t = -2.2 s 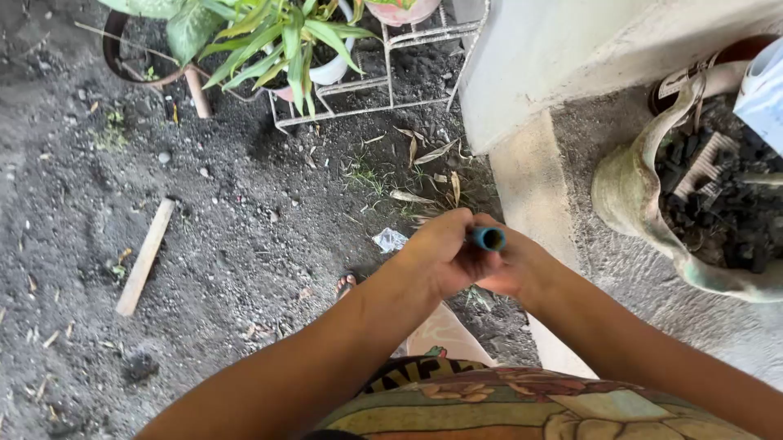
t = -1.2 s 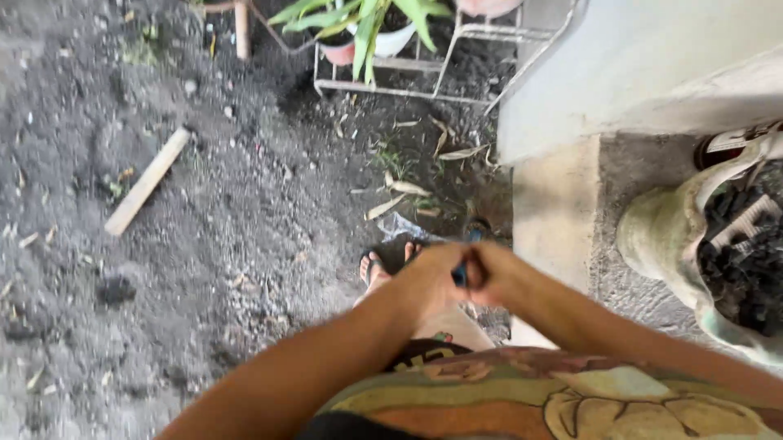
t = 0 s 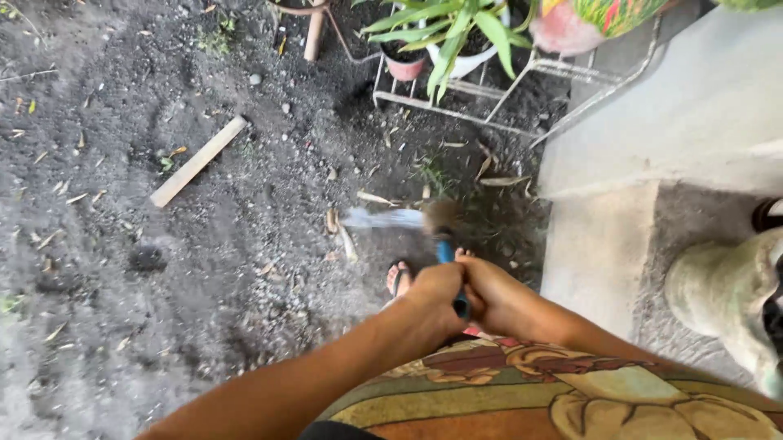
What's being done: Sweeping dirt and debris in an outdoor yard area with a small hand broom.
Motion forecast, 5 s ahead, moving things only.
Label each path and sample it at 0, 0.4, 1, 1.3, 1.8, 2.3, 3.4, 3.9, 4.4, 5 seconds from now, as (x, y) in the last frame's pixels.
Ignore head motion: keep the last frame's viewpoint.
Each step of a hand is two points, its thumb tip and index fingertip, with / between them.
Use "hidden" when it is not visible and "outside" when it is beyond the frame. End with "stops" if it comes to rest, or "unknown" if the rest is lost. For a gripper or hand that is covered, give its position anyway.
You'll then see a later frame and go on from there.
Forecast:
stick broom with blue handle: (445, 253) (547, 196) (467, 224) (447, 203) (285, 370) (487, 278) (529, 211) (559, 175) (509, 170) (434, 175)
long clear plastic strip: (385, 219) (498, 192) (498, 192) (498, 192) (498, 192) (447, 287) (226, 326) stops
left hand: (463, 269)/(464, 274) (550, 190)/(554, 194) (481, 228)/(478, 224) (450, 221)/(451, 220) (289, 427)/outside (479, 302)/(484, 310) (533, 207)/(536, 207) (555, 153)/(561, 156) (562, 165)/(560, 165) (468, 173)/(449, 173)
right hand: (455, 256)/(458, 272) (533, 181)/(528, 183) (464, 231)/(481, 233) (436, 225)/(449, 229) (319, 376)/(312, 414) (464, 304)/(472, 308) (524, 206)/(529, 215) (545, 159)/(544, 166) (541, 176)/(536, 191) (452, 181)/(464, 182)

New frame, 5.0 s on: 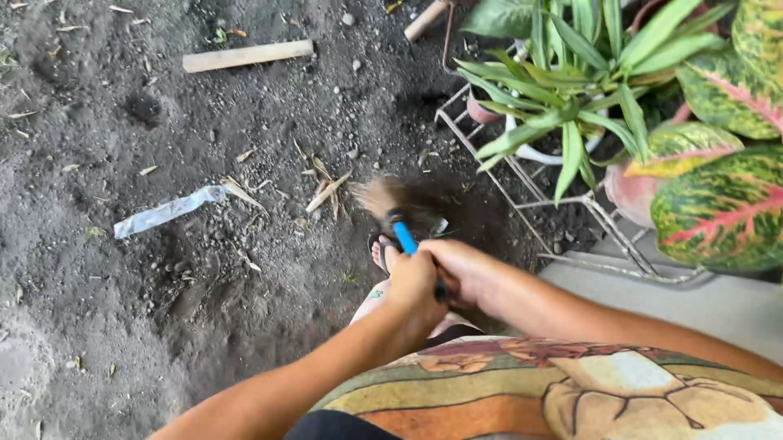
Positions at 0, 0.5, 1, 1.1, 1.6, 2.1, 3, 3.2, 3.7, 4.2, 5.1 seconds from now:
stick broom with blue handle: (404, 236) (405, 228) (432, 179) (449, 200) (415, 168) (345, 146) (232, 106) (257, 121) (239, 85) (226, 102) (161, 108)
left hand: (434, 259)/(418, 245) (403, 230)/(398, 228) (443, 186)/(443, 187) (460, 174)/(463, 179) (453, 167)/(448, 172) (368, 143)/(367, 144) (261, 109)/(253, 113) (242, 93)/(241, 93) (269, 85)/(269, 85) (194, 76)/(196, 79) (191, 93)/(199, 98)
right hand: (418, 252)/(426, 263) (390, 219)/(388, 227) (432, 183)/(435, 189) (443, 182)/(448, 183) (439, 175)/(449, 182) (363, 162)/(370, 164) (253, 118)/(260, 110) (236, 108)/(237, 94) (265, 105)/(276, 93) (232, 100)/(229, 102) (200, 124)/(211, 116)

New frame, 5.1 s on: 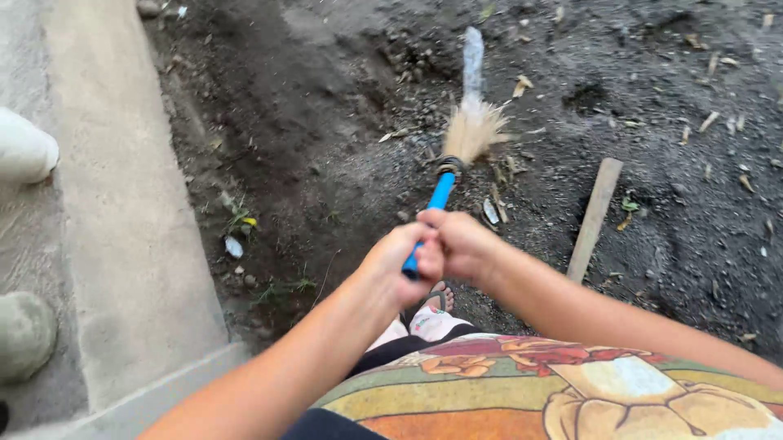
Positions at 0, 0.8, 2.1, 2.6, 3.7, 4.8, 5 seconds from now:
stick broom with blue handle: (443, 189) (191, 245) (82, 107) (119, 47) (21, 6) outside outside
crumpled red and white wrapper: (232, 247) (232, 247) (25, 63) (61, 23) outside outside outside
small yellow leaf: (250, 221) (250, 221) outside outside stops
left hand: (434, 230)/(425, 235) (176, 262)/(167, 279) (93, 143)/(86, 134) (120, 16)/(115, 20) (2, 30)/outside outside outside
right hand: (424, 212)/(426, 225) (208, 274)/(204, 278) (90, 144)/(91, 152) (146, 67)/(142, 74) (39, 61)/(40, 64) outside outside

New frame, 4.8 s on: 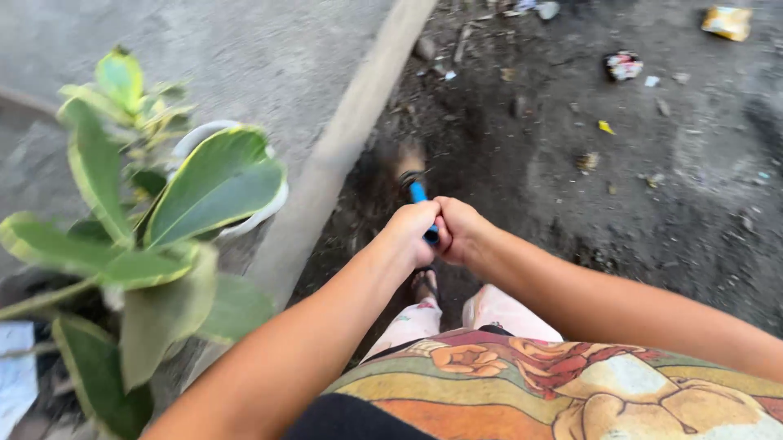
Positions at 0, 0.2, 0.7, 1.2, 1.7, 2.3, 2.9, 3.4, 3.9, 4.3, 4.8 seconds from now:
stick broom with blue handle: (418, 193) (470, 166) (615, 115) (549, 85) outside outside outside outside outside outside outside
yellow snack wrapper: (727, 22) (727, 22) (727, 22) (727, 22) (727, 22) (727, 22) (727, 22) (727, 22) (727, 22) (727, 22) outside
left hand: (438, 205)/(437, 208) (453, 214)/(448, 208) (653, 141)/(650, 142) (557, 97)/(557, 101) outside outside outside outside outside outside outside
right hand: (425, 204)/(434, 209) (443, 207)/(446, 213) (628, 137)/(636, 147) (547, 99)/(570, 103) (587, 13)/(583, 12) outside outside outside outside outside outside

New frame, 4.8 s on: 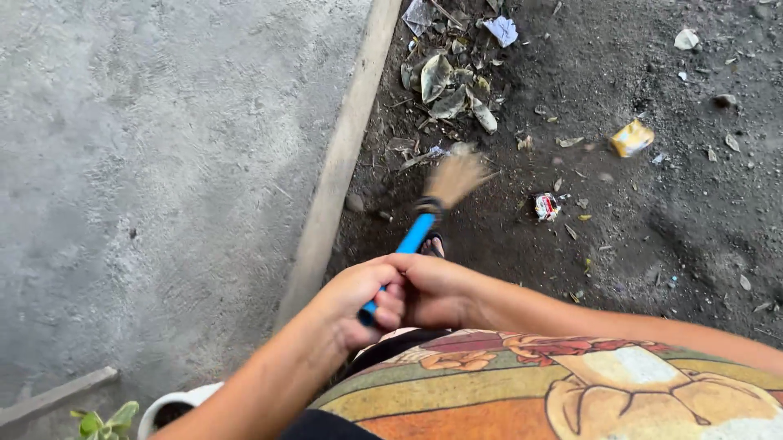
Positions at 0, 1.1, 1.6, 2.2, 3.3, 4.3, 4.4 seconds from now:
stick broom with blue handle: (420, 227) (444, 96) (440, 66) (477, 22) outside outside outside
yellow snack wrapper: (631, 138) (647, 135) stops
large pale dry leaf: (434, 77) (434, 77) (434, 77) (434, 77) (525, 22) (590, 12) (590, 12)
left hand: (401, 282)/(400, 268) (456, 111)/(447, 118) (475, 73)/(477, 72) (484, 54)/(487, 45) outside outside (482, 7)/(490, 11)
right hand: (378, 265)/(386, 273) (443, 107)/(440, 114) (462, 79)/(472, 81) (462, 50)/(473, 53) outside outside outside

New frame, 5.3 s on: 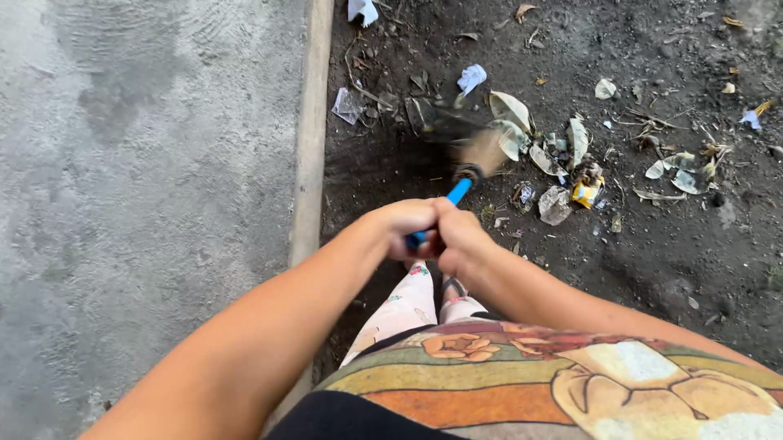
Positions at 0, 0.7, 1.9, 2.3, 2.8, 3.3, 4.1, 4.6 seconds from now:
stick broom with blue handle: (459, 191) (473, 203) (389, 97) (437, 68) (499, 46) (443, 25) (554, 48) (455, 13)
crumpled bluish white paper: (472, 78) (472, 78) (472, 78) outside outside stops
translucent square plastic wrapper: (347, 105) (347, 105) (394, 73) outside outside stops
large pale dry leaf: (510, 110) (510, 110) (510, 110) (564, 66) (597, 41) stops
left hand: (452, 211)/(442, 223) (454, 230)/(460, 227) (418, 114)/(419, 122) (424, 104)/(427, 116) (482, 69)/(487, 70) (466, 42)/(467, 50) (542, 82)/(541, 85) (484, 33)/(489, 41)
right hand: (436, 200)/(431, 214) (435, 218)/(431, 229) (404, 115)/(401, 125) (398, 110)/(397, 123) (460, 76)/(447, 82) (455, 32)/(450, 44) (530, 75)/(529, 85) (479, 15)/(482, 26)

